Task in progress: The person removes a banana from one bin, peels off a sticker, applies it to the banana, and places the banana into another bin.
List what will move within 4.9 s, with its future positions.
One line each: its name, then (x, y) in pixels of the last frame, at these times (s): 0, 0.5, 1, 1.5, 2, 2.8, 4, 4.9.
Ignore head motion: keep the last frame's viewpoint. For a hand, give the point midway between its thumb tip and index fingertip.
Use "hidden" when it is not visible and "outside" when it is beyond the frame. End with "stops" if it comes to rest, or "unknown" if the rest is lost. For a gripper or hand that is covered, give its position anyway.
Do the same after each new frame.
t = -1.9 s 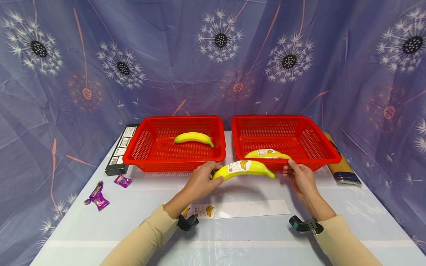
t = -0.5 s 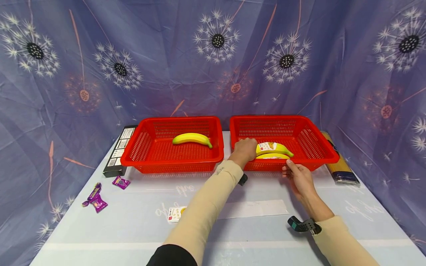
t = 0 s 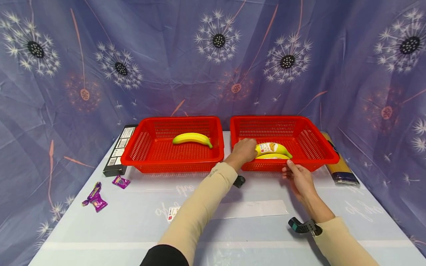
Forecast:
yellow banana with green stem: (192, 138) (192, 138) (192, 138) (192, 138) (193, 133) (193, 145) (189, 158) (219, 183)
left hand: (256, 150) (229, 133) (193, 117) (182, 117) (182, 124) (184, 143) (175, 164) (207, 189)
right hand: (287, 165) (260, 171) (220, 158) (215, 150) (215, 158) (215, 161) (216, 153) (215, 153)

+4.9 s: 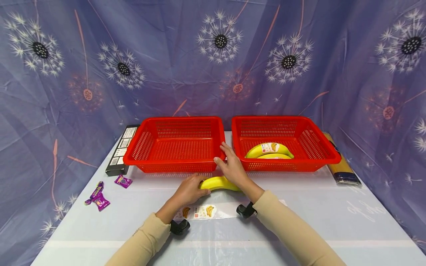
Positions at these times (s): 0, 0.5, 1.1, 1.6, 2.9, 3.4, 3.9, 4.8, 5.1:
white sticker with banana picture: (204, 212) (204, 212) (204, 212) (204, 212) (202, 212) (203, 211) (207, 212) (223, 201) (226, 187)
left hand: (209, 188) (216, 187) (200, 190) (189, 212) (189, 215) (189, 214) (190, 214) (217, 204) (219, 190)
right hand: (217, 153) (217, 153) (223, 171) (217, 205) (208, 214) (210, 210) (212, 212) (229, 204) (235, 194)

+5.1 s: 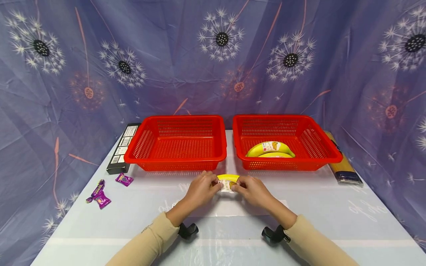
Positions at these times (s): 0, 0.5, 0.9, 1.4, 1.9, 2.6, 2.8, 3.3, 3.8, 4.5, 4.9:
white sticker with banana picture: (227, 186) (229, 179) stops
left hand: (220, 189) (221, 181) (221, 181) (220, 178) (225, 181) (223, 180) (223, 180) (223, 181) (231, 181) (224, 181) (221, 180)
right hand: (236, 193) (237, 183) (237, 183) (240, 181) (239, 183) (232, 182) (233, 182) (235, 183) (236, 183) (231, 182) (230, 182)

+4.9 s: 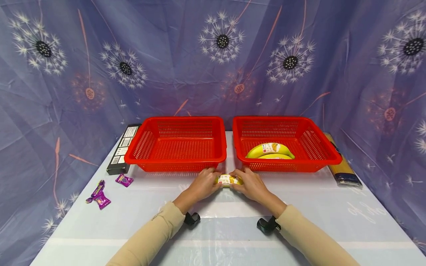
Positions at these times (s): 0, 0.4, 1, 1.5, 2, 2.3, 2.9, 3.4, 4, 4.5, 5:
left hand: (221, 181) (220, 182) (220, 182) (214, 183) stops
right hand: (230, 183) (233, 183) (233, 184) (234, 184) (233, 185) (232, 184) (232, 184) (234, 184) (250, 178) (284, 168) (291, 164)

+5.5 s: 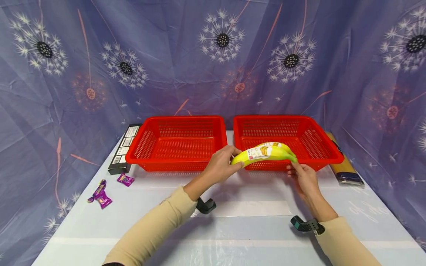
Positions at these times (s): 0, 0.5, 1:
yellow banana with green stem: (263, 153) (281, 144) (272, 148)
white sticker with banana picture: (260, 152) (279, 143) (273, 147)
left hand: (243, 160) (265, 148) (263, 147)

